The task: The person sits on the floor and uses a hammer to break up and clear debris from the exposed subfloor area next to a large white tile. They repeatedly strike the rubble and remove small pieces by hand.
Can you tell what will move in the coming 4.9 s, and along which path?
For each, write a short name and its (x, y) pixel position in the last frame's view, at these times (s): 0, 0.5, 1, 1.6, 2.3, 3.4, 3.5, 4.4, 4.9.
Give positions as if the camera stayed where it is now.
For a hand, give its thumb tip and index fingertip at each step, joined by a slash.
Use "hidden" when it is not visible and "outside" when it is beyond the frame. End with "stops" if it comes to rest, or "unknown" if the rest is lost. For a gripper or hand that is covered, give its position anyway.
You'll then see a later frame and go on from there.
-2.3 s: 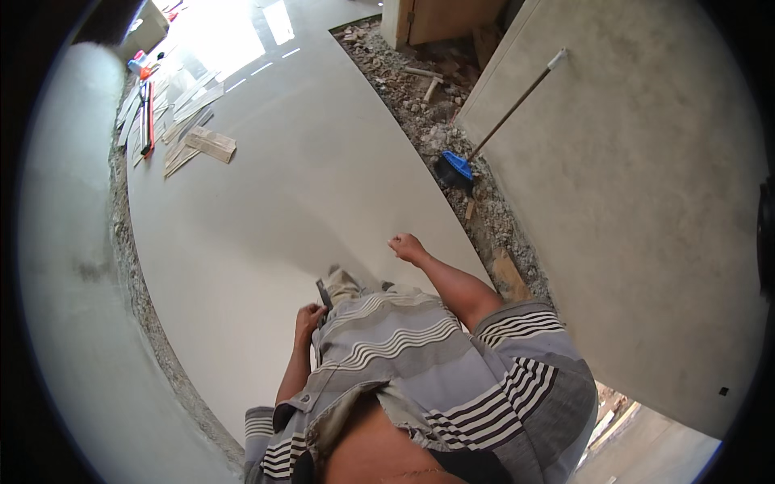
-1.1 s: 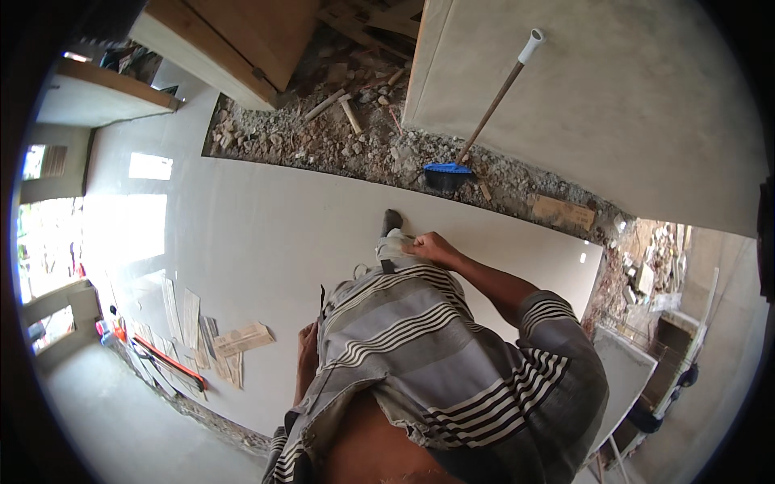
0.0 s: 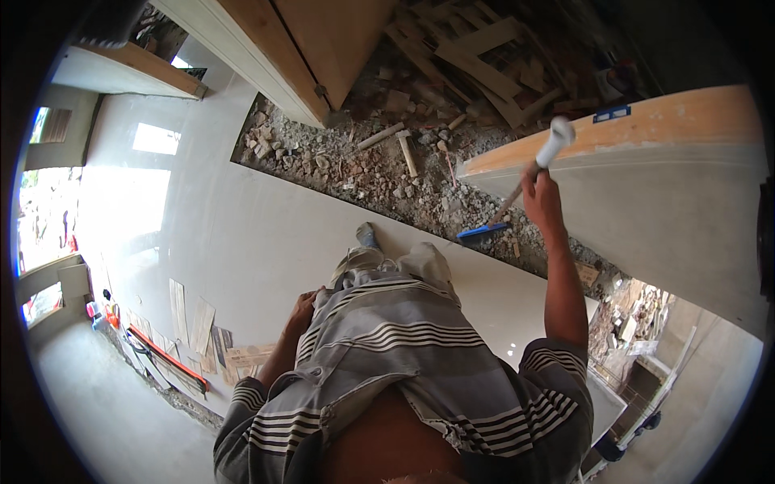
blue broom with wooden handle: (509, 202) (392, 77) (357, 87) (359, 107) stops
hammer with wooden handle: (407, 152) (407, 152) (407, 152) (407, 152) (407, 152) hidden hidden (445, 193) (481, 235)
left hand: (321, 293)/(327, 296) (322, 294)/(331, 298) (298, 295)/(303, 311) (314, 289)/(311, 295) (426, 372)/(426, 380) (393, 276)/(384, 294) (394, 276)/(385, 295) (390, 274)/(381, 293) (396, 270)/(381, 284)
right hand: (525, 175)/(530, 174) (379, 23)/(383, 21) (309, 8)/(329, 2) (405, 267)/(413, 256) (501, 322)/(507, 323) (420, 185)/(419, 174) (415, 183)/(415, 174) (464, 192)/(455, 188) (492, 254)/(489, 245)

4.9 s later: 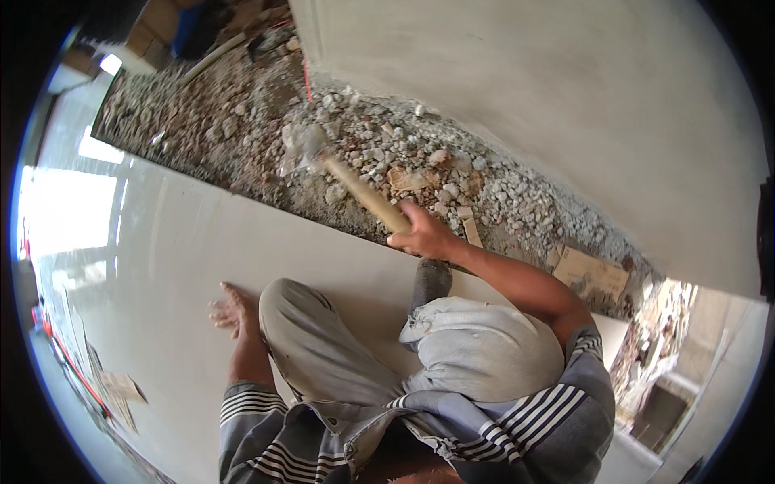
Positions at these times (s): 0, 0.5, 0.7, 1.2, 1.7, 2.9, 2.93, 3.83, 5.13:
hammer with wooden handle: (351, 185) (416, 48) (382, 111) (375, 116) (376, 113) (370, 83) (381, 96) (329, 78) (358, 129)
right hand: (393, 239)/(390, 221) (403, 122)/(410, 113) (417, 133)/(424, 124) (403, 133)/(411, 119) (407, 138)/(416, 128) (384, 129)/(389, 114) (390, 133)/(396, 119) (362, 114)/(369, 102) (408, 147)/(407, 132)

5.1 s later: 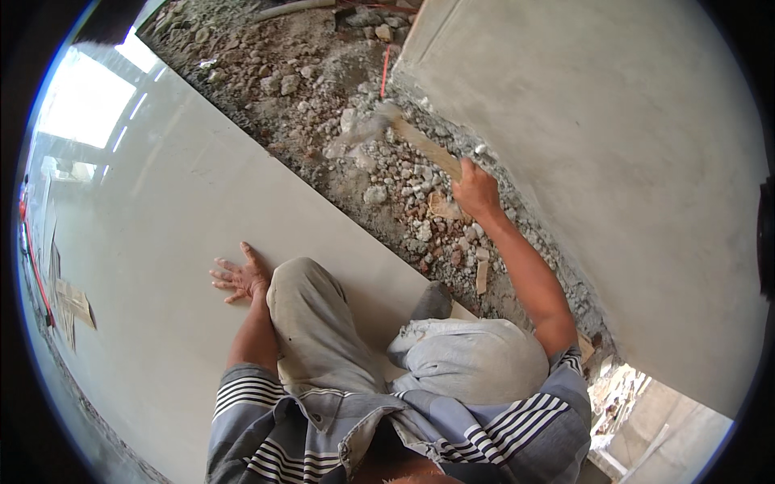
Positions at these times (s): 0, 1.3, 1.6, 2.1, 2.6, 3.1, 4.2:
hammer with wooden handle: (420, 143) (436, 140) (392, 165) (397, 145) (405, 173) (442, 182) (503, 194)
right hand: (458, 178)/(463, 164) (465, 174)/(467, 161) (445, 166)/(446, 154) (443, 161)/(445, 152) (460, 192)/(463, 182) (476, 213)/(485, 205) (510, 228)/(514, 219)

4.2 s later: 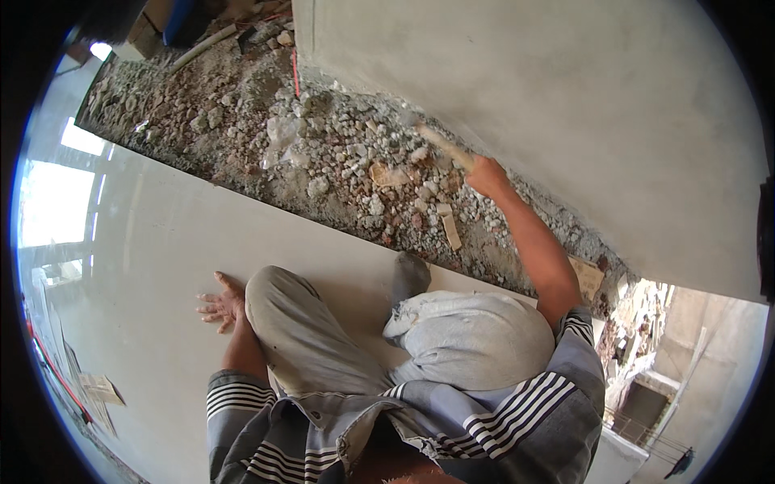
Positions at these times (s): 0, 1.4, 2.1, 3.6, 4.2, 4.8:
hammer with wooden handle: (442, 144) (486, 131) (441, 142) (401, 119) (335, 174) (358, 132)
right hand: (461, 175)/(463, 164) (468, 163)/(472, 153) (466, 167)/(473, 161) (422, 143)/(425, 132) (380, 138)/(384, 126) (393, 140)/(392, 126)

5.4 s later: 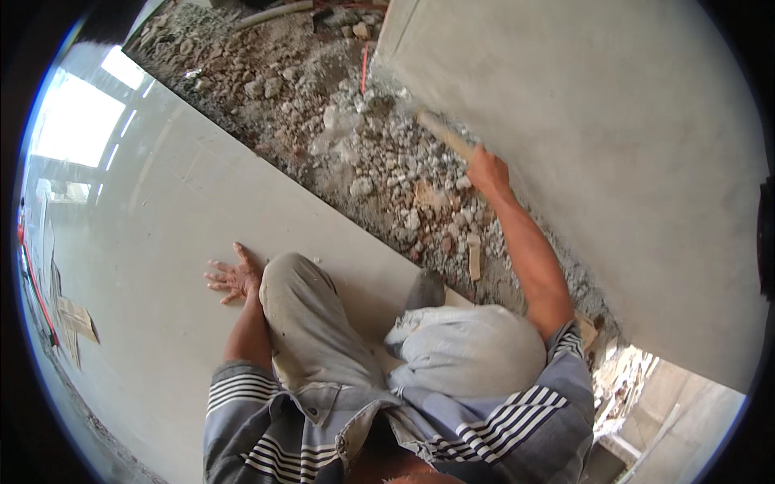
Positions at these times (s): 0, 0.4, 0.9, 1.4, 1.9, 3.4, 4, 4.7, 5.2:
hammer with wooden handle: (441, 132) (391, 168) (368, 162) (377, 138) (379, 126) (396, 122) (381, 115) (407, 116) (400, 114)
right hand: (464, 165)/(467, 154) (442, 166)/(443, 153) (433, 167)/(434, 156) (436, 164)/(441, 153) (433, 164)/(439, 151) (445, 151)/(446, 141) (440, 152)/(440, 141) (451, 147)/(453, 134) (443, 141)/(448, 133)

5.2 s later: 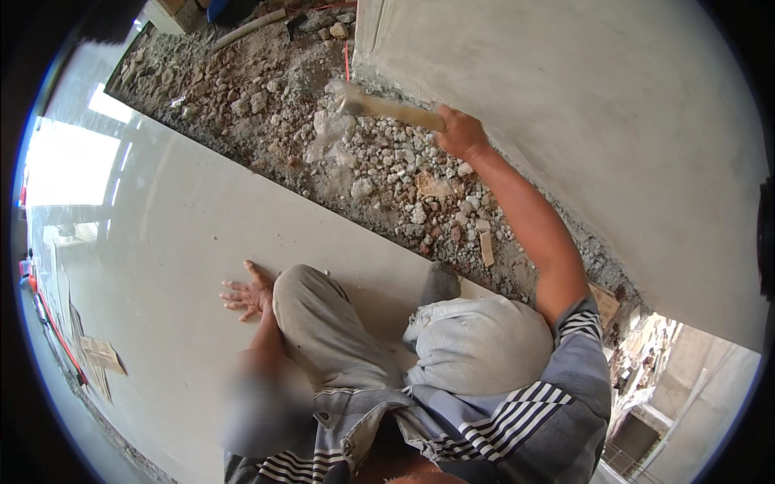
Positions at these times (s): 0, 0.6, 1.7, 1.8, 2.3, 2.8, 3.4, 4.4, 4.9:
hammer with wooden handle: (389, 109) (449, 133) (456, 147) (438, 153) (489, 177) (475, 207) (508, 218) (542, 173) (484, 148)
right hand: (437, 130)/(441, 122) (488, 152)/(486, 143) (477, 188)/(480, 181) (468, 189)/(474, 176) (495, 220)/(507, 219) (477, 244)/(486, 244) (498, 256)/(505, 261) (538, 212)/(543, 204) (498, 183)/(508, 177)

